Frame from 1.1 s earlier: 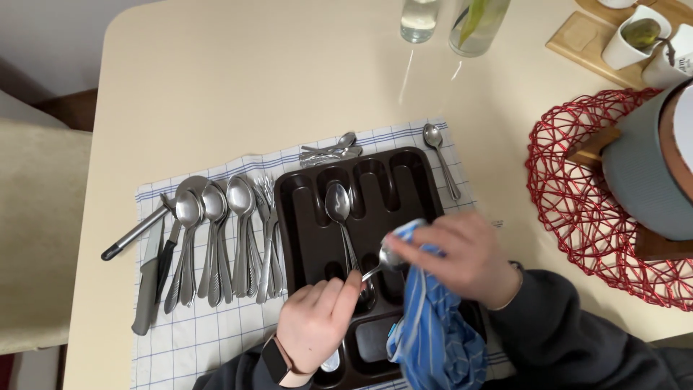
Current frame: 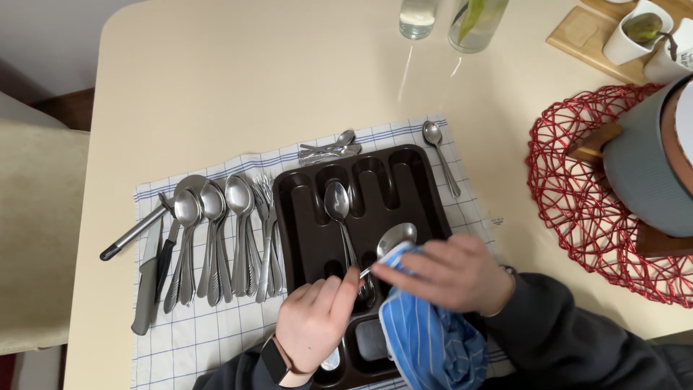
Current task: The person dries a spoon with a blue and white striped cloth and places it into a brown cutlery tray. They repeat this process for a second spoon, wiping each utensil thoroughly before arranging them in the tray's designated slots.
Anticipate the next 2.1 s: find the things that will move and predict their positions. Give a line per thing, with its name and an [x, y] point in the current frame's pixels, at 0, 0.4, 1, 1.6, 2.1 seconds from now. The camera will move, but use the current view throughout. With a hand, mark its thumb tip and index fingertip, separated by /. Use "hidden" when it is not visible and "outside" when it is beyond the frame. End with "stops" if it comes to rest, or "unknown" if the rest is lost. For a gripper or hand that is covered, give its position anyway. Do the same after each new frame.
metal tablespoon: [368, 270] [369, 271] [372, 277] [367, 281] [366, 289]
blue and white striped cloth: [431, 334] [438, 322] [436, 326] [433, 348] [436, 350]
left hand: [361, 282]/[355, 272] [362, 283]/[356, 274] [364, 287]/[356, 279] [360, 290]/[359, 288] [358, 299]/[363, 292]
right hand: [396, 261]/[380, 262] [413, 244]/[391, 241] [411, 237]/[397, 233] [384, 292]/[363, 268] [404, 265]/[394, 257]

